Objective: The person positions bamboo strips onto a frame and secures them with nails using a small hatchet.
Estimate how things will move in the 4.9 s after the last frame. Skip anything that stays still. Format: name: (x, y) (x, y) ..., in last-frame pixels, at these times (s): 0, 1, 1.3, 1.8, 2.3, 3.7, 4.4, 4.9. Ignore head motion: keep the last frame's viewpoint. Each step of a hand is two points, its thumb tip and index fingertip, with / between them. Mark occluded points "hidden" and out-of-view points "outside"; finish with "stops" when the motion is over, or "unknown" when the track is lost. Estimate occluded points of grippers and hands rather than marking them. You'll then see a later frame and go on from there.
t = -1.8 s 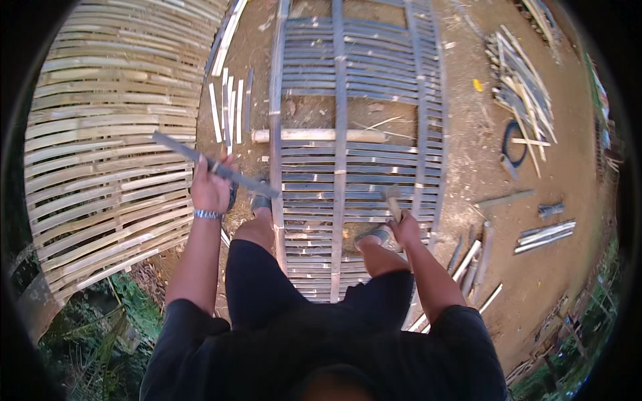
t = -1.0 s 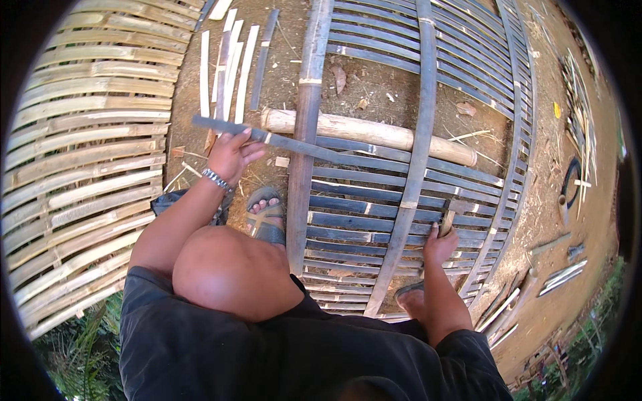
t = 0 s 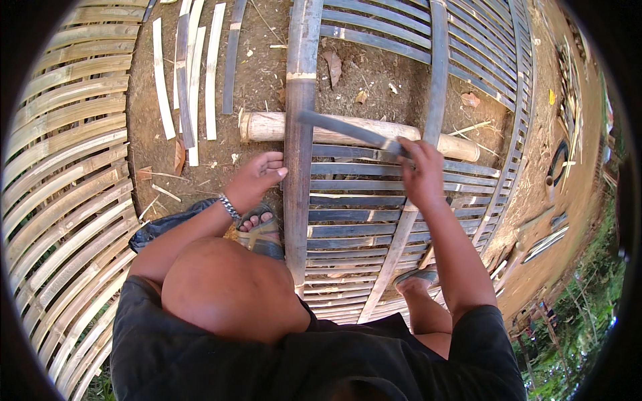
dark bamboo strip: (356, 132) (334, 124) (338, 130) (342, 134) (343, 137) (358, 148) stops
short pale wooden log: (363, 132) (363, 132) (363, 132) (363, 132) (363, 132) (376, 140) (380, 144) (378, 147)
left hand: (283, 169)/(285, 158) (289, 169)/(295, 160) (289, 168)/(294, 156) (290, 166)/(294, 157) (290, 161)/(295, 155) (261, 150)/(263, 122) (256, 158)/(266, 128) (272, 159)/(277, 131)
right hand: (402, 161)/(400, 141) (361, 137)/(357, 120) (375, 147)/(371, 129) (382, 147)/(371, 129) (388, 150)/(372, 131) (456, 152)/(475, 148) (449, 166)/(472, 155) (390, 165)/(399, 141)

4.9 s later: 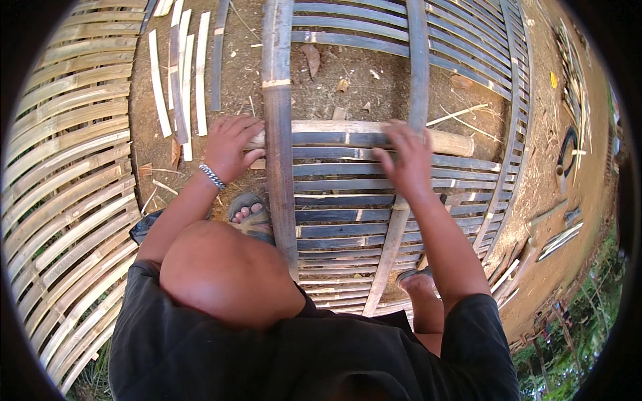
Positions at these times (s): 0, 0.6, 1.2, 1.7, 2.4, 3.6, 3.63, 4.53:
left hand: (259, 152)/(262, 123) (264, 144)/(267, 127) (262, 142)/(265, 129) (262, 149)/(257, 132) (269, 144)/(264, 133) stops
right hand: (378, 151)/(385, 126) (322, 143)/(318, 125) (324, 141)/(320, 125) (411, 143)/(432, 132) (401, 147)/(422, 138) stops

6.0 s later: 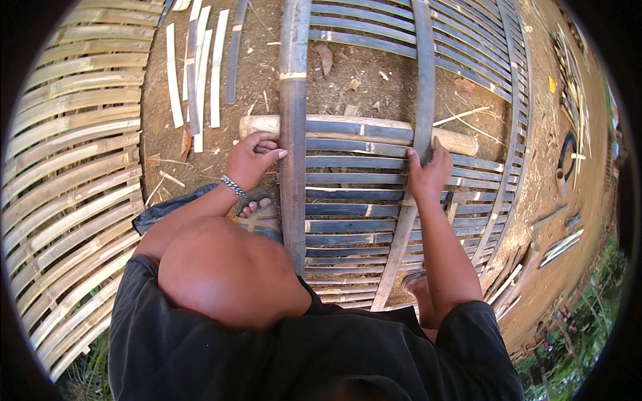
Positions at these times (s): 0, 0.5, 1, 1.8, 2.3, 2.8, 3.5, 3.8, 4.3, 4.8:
black plastic bag: (166, 211) (166, 211) (172, 212) (175, 169) (178, 166) (176, 162) (172, 160) (169, 162) (173, 166) (167, 166)
left hand: (281, 147)/(274, 138) (116, 199)/(122, 199) (167, 186)/(174, 205) (217, 181)/(213, 156) (188, 144)/(185, 139) (183, 159)/(181, 156) (178, 167)/(176, 160) (168, 161)/(170, 156) (170, 175)/(169, 168) (186, 188)/(189, 183)
right hand: (413, 152)/(439, 140) (453, 210)/(470, 204) (449, 202)/(467, 202) (450, 202)/(468, 201) (447, 204)/(465, 205) (437, 232)/(453, 221) (436, 228)/(444, 225) (436, 227)/(444, 224) (439, 227)/(446, 223) (450, 223)/(457, 222)

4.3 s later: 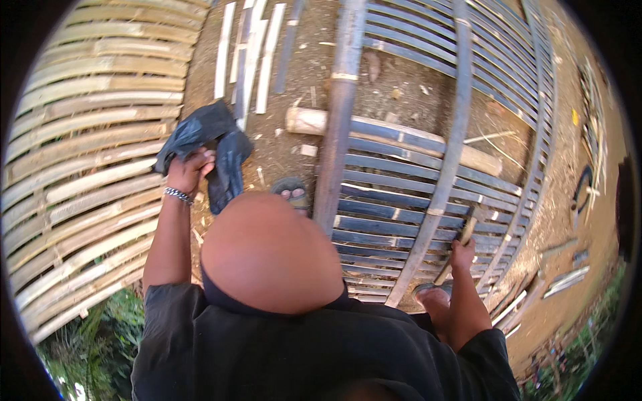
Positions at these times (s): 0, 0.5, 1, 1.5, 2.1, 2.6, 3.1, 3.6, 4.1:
small wooden-handled hatchet: (467, 231) (477, 236) (487, 199) (442, 181) (426, 177) (415, 172) (408, 173) (397, 172) (381, 157)
small metal nail: hidden hidden hidden hidden (341, 115) (333, 111) (327, 117) (331, 123) (332, 124)
left hand: (208, 152)/(207, 145) (227, 165)/(230, 161) (301, 131)/(302, 126) (342, 118)/(340, 111) (343, 122)/(339, 109) (332, 107)/(329, 97) (335, 119)/(336, 116) (339, 124)/(338, 118) (340, 124)/(339, 119)
right hand: (456, 242)/(463, 239) (467, 239)/(474, 239) (471, 207)/(477, 201) (426, 197)/(434, 182) (411, 193)/(419, 172) (401, 194)/(407, 174) (396, 196)/(402, 177) (386, 199)/(394, 179) (384, 180)/(391, 157)

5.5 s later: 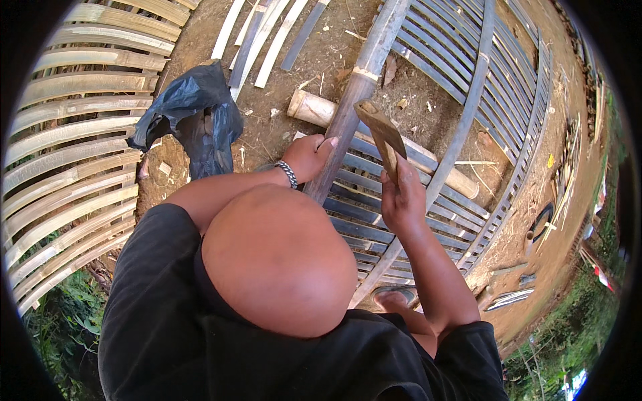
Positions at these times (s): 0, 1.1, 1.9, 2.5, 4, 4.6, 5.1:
small wooden-handled hatchet: (387, 150) (387, 161) (391, 159) (386, 139) (437, 161) (419, 181) (430, 184)
black plastic bag: (196, 115) (196, 115) (196, 115) (196, 115) (196, 115) (190, 115) (186, 106)
left hand: (336, 141)/(322, 153) (336, 140)/(324, 157) (335, 140)/(323, 156) (335, 138)/(322, 154) (235, 141)/(241, 156) (193, 99)/(191, 90) (184, 97)/(180, 92)
right hand: (385, 175)/(390, 143) (382, 173)/(384, 146) (384, 175)/(391, 149) (383, 164)/(389, 134) (422, 184)/(439, 163) (411, 203)/(429, 176) (416, 202)/(435, 184)

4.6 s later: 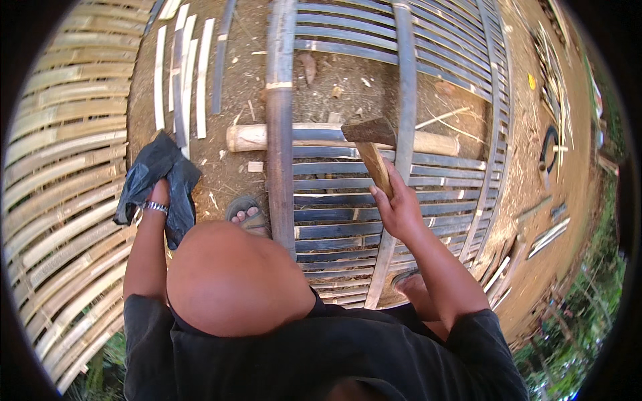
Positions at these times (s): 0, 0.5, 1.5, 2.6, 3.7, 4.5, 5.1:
small wooden-handled hatchet: (374, 162) (392, 159) (461, 159) (424, 146) (410, 143) (439, 162) (429, 175)
left hand: (160, 166)/(156, 159) (153, 167)/(148, 163) (155, 147)/(165, 117) (167, 224)/(168, 228) (159, 186)/(157, 179) (335, 125)/(328, 122) (406, 131)/(406, 130)
right hand: (374, 188)/(382, 153) (384, 184)/(399, 157) (449, 158)/(452, 156) (408, 155)/(414, 148) (392, 156)/(398, 149) (424, 167)/(433, 159) (412, 179)/(425, 170)

